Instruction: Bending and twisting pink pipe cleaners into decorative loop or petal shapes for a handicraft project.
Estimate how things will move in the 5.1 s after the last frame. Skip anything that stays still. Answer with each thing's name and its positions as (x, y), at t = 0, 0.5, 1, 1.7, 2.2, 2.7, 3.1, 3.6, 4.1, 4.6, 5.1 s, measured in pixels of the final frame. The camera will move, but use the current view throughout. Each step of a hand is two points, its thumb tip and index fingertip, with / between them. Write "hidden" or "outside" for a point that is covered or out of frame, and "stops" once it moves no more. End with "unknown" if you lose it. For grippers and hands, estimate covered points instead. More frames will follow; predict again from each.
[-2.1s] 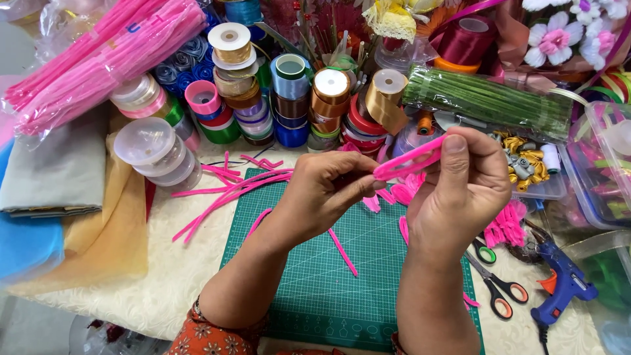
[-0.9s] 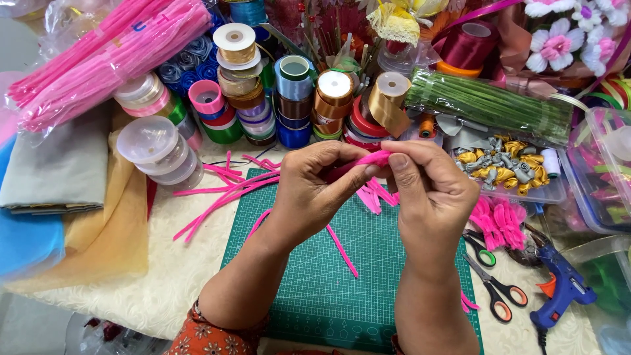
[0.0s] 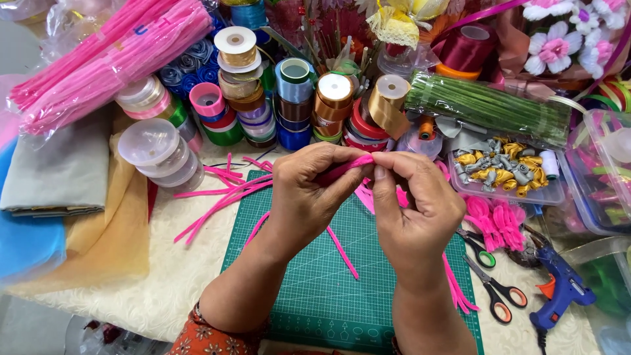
pink pipe cleaner petal: (347, 167) (309, 148) (307, 135) (325, 183) (332, 162) (349, 173) (355, 186) (353, 182) (345, 166) (336, 172) (327, 148)
short pink pipe cleaner: (342, 251) (342, 251) (332, 207) (365, 168) (384, 126) (387, 105) (396, 105) (388, 102) hidden (330, 125) (338, 121)
left hand: (369, 168)/(369, 154) (329, 146)/(326, 140) (322, 140)/(322, 118) (363, 186)/(365, 176) (344, 157)/(351, 151) (345, 148)/(378, 146) (358, 160)/(384, 156) (343, 152)/(362, 156) (353, 161)/(363, 148) (347, 165)/(357, 159) (335, 149)/(339, 144)
right hand: (379, 163)/(374, 157) (331, 192)/(330, 192) (331, 187)/(331, 190) (367, 166)/(373, 157) (436, 139)/(436, 140) (373, 160)/(392, 144) (342, 174)/(400, 140) (352, 175)/(395, 139) (362, 166)/(367, 161) (368, 170)/(371, 164) (366, 174)/(369, 175)

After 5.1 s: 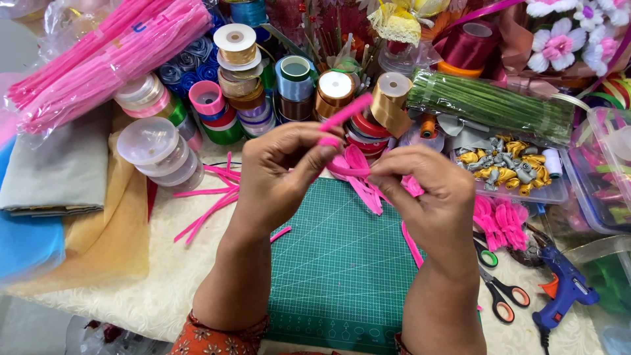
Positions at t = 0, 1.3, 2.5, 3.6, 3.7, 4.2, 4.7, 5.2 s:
pink pipe cleaner petal: (328, 146) (334, 190) (353, 168) (381, 204) (382, 205) (381, 209) (380, 212) (384, 225)
short pink pipe cleaner: (345, 114) (380, 175) (335, 105) (405, 155) (408, 155) (410, 157) (410, 161) (411, 178)
left hand: (337, 147)/(341, 142) (355, 201)/(361, 193) (363, 153)/(372, 145) (390, 212)/(392, 212) (390, 214)/(392, 214) (389, 217)/(391, 219) (388, 221)/(391, 223) (392, 237)/(393, 238)
right hand: (368, 172)/(372, 173) (392, 165)/(393, 163) (366, 160)/(361, 161) (416, 160)/(401, 167) (419, 162)/(403, 167) (418, 163)/(407, 168) (416, 167)/(412, 164) (417, 185)/(419, 171)

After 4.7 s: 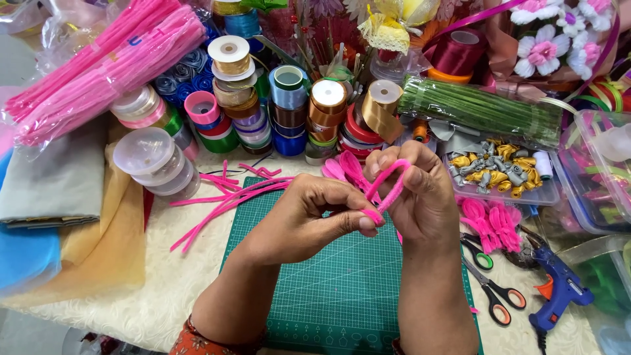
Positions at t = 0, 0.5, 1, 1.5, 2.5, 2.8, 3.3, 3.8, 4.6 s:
pink pipe cleaner petal: (371, 215) (375, 228) (363, 212) (337, 198) (330, 191) (330, 188) (349, 183) (344, 183) (339, 164)
short pink pipe cleaner: (399, 165) (401, 182) (393, 171) (409, 161) (392, 183) (379, 182) (364, 177) (358, 177) hidden
left hand: (379, 224)/(382, 226) (383, 239)/(385, 241) (376, 219)/(377, 222) (371, 198)/(374, 199) (362, 199)/(362, 192) (362, 191)/(362, 185) (373, 191)/(374, 179) (369, 187)/(370, 174) (340, 157)/(346, 148)
right hand: (405, 171)/(402, 168) (407, 188)/(409, 174) (399, 174)/(400, 162) (423, 151)/(427, 141) (414, 174)/(418, 166) (396, 178)/(400, 169) (375, 177)/(382, 171) (377, 177)/(372, 172) (331, 179)/(343, 167)

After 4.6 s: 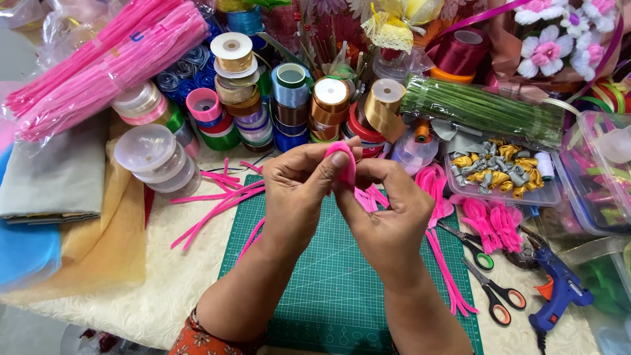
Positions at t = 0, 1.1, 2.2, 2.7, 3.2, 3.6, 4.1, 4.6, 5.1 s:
pink pipe cleaner petal: (343, 164) (335, 156) (336, 158) (359, 149) (336, 136) (334, 134) (349, 121) (342, 121) (242, 138)
left hand: (344, 157)/(350, 147) (330, 147)/(341, 147) (328, 133)/(337, 129) (358, 154)/(365, 153) (340, 133)/(348, 134) (343, 130)/(353, 132) (353, 138)/(364, 131) (352, 141)/(363, 141) (38, 218)/(39, 187)
right hand: (335, 178)/(347, 166) (328, 176)/(324, 167) (325, 180)/(323, 201) (343, 170)/(340, 196) (350, 169)/(361, 154) (347, 160)/(353, 156) (355, 155)/(365, 149) (347, 159)/(352, 152) (301, 165)/(291, 157)

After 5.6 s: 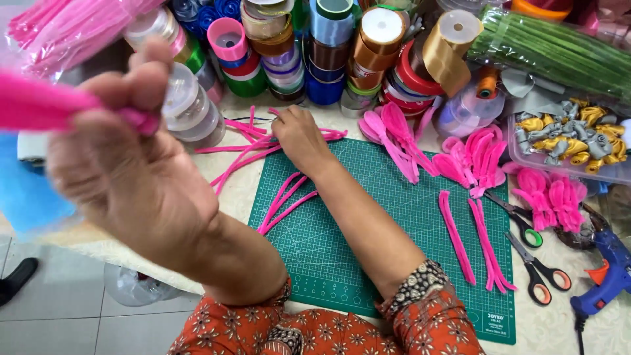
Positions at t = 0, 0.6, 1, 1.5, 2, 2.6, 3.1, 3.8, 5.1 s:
pink pipe cleaner petal: (49, 104) outside (318, 5) (309, 3) outside outside (321, 1) (426, 75) (420, 108)
long pink pipe cleaner: (271, 149) (526, 41) hidden hidden hidden (460, 122) hidden (567, 31) (558, 145)
left hand: (93, 125)/(115, 89) (302, 25)/(314, 17) (332, 33)/(346, 40) (324, 30)/(339, 30) (317, 25)/(329, 26) (301, 20)/(318, 21) (340, 34)/(343, 51) (405, 102)/(411, 88) (401, 123)/(405, 120)
right hand: (281, 132)/(279, 132) (466, 55)/(472, 50) (507, 108)/(523, 102) (462, 107)/(474, 100) (436, 114)/(439, 109) (407, 125)/(409, 117) (415, 116)/(420, 105) (449, 85)/(452, 47) (452, 107)/(439, 93)

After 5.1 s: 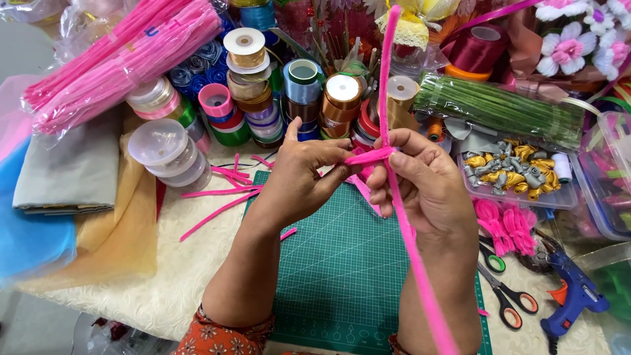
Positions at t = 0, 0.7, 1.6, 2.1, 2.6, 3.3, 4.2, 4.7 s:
pink pipe cleaner petal: (369, 157) (350, 157) (346, 157) (347, 159) (340, 147) (343, 153) (344, 169) (345, 169)
long pink pipe cleaner: (391, 177) (376, 183) (359, 187) (365, 166) (358, 170) (362, 175) (379, 175) (418, 125)
left hand: (357, 169)/(361, 167) (361, 165)/(364, 146) (363, 160)/(362, 154) (361, 167)/(364, 158) (349, 151)/(354, 146) (357, 156)/(363, 149) (368, 176)/(369, 169) (366, 173)/(369, 163)
right hand: (390, 156)/(381, 146) (376, 152)/(369, 144) (373, 153)/(372, 155) (373, 151)/(371, 160) (354, 171)/(348, 162) (357, 164)/(360, 161) (361, 183)/(366, 152) (380, 153)/(379, 159)

